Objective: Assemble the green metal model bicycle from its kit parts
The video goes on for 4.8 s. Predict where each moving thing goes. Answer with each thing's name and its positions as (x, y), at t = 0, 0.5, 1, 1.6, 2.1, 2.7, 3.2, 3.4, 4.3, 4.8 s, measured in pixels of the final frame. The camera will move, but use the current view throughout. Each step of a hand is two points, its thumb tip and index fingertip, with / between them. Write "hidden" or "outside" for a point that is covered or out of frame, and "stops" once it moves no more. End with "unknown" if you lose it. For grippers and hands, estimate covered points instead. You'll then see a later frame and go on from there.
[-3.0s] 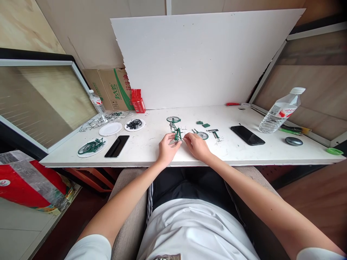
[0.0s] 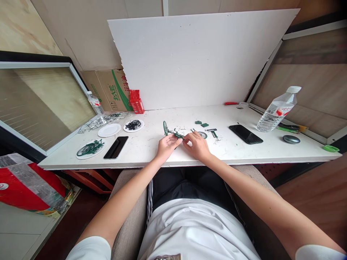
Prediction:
left hand: (181, 138)/(178, 135) (177, 135)/(176, 135) (175, 135)/(174, 135) (175, 135)/(174, 136) (173, 134)/(172, 135) (173, 133)/(173, 136) (173, 133)/(173, 136) (177, 136)/(173, 134) (178, 137)/(172, 135) (179, 139)/(171, 136)

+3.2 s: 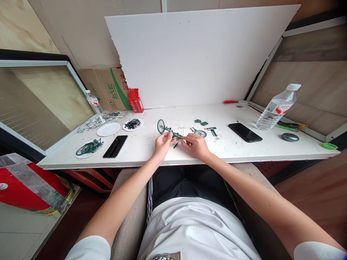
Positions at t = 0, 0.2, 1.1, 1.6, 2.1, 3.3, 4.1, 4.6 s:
left hand: (173, 131)/(173, 134) (176, 134)/(173, 133) (178, 136)/(171, 134) stops
right hand: (182, 140)/(180, 140) (181, 140)/(180, 141) (179, 144)/(180, 142) (179, 144)/(180, 143) (179, 144)/(180, 142) (181, 144)/(176, 142) (182, 147)/(175, 147) (183, 146)/(176, 145)

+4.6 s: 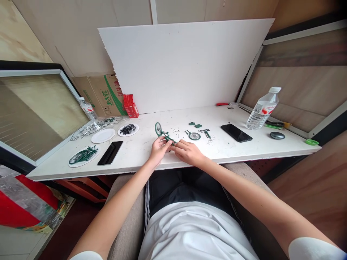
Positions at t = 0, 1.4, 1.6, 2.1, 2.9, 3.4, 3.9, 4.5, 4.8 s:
spoked model rear wheel: (195, 136) hidden hidden (179, 132) (178, 140) (176, 139) stops
right hand: (177, 149)/(171, 149) (185, 138)/(180, 137) (181, 142)/(175, 141) (184, 134)/(179, 129) (177, 140)/(177, 141) (177, 141)/(174, 137) (177, 140)/(173, 138) (177, 141)/(173, 138) (175, 144)/(171, 138)

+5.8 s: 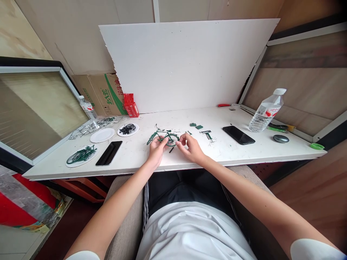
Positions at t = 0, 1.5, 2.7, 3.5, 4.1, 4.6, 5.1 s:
right hand: (176, 142)/(179, 143) (177, 140)/(174, 144) (176, 142)/(172, 142) (176, 145)/(174, 146) (177, 144)/(176, 146) (175, 146)/(175, 146) (180, 140)/(176, 140)

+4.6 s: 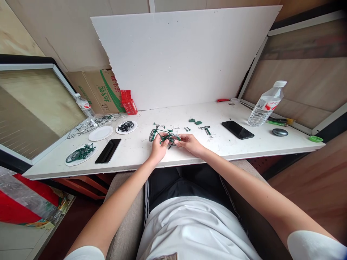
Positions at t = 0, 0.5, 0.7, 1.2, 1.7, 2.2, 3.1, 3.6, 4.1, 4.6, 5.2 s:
green model bicycle frame: (164, 136) (164, 136) (165, 136) (165, 135) (165, 136) (165, 136) (164, 135) (160, 134) (154, 131) (155, 118) (162, 113)
spoked model rear wheel: (175, 140) (174, 140) (176, 141) (176, 141) (175, 140) (175, 140) (174, 138) (169, 136) (163, 133) (164, 121) (170, 114)
left hand: (169, 140)/(167, 135) (170, 139)/(166, 134) (172, 140)/(168, 135) (172, 141)/(169, 136) (171, 140)/(168, 135) (172, 138)/(167, 132) (173, 138)/(166, 132) (168, 135)/(161, 132) (163, 132)/(156, 130) (163, 120)/(157, 117) (169, 115)/(166, 113)
right hand: (174, 142)/(174, 142) (179, 136)/(175, 136) (178, 138)/(176, 138) (178, 139)/(175, 137) (179, 135)/(175, 136) (179, 132)/(176, 137) (185, 128)/(182, 128) (186, 133)/(183, 131) (182, 128)/(179, 128) (181, 123)/(181, 126) (180, 117)/(181, 121)

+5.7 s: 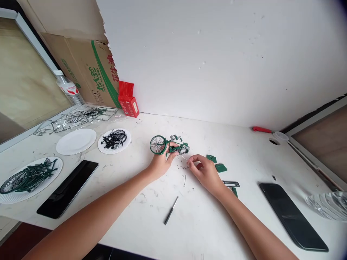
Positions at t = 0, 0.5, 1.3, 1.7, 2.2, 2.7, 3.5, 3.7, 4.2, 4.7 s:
green model bicycle frame: (171, 147) (172, 148) (174, 151) stops
spoked model rear wheel: (182, 149) (183, 152) (186, 157) (186, 157) (187, 157) (187, 158) (187, 162) (187, 162) (188, 163) (185, 160)
left hand: (177, 152)/(177, 147) (178, 154)/(178, 148) (182, 160)/(182, 152) (183, 161)/(183, 153) (183, 161)/(183, 153) (183, 162)/(183, 153) (185, 162)/(182, 152) (185, 162)/(181, 153) (185, 164)/(182, 154) (184, 161)/(179, 150)
right hand: (188, 161)/(189, 165) (188, 160)/(188, 164) (192, 156)/(188, 161) (192, 159)/(189, 160) (189, 159)/(189, 160) (190, 159)/(191, 160) (193, 160)/(194, 161) (194, 160)/(194, 161) (193, 162)/(198, 158) (193, 161)/(199, 154)

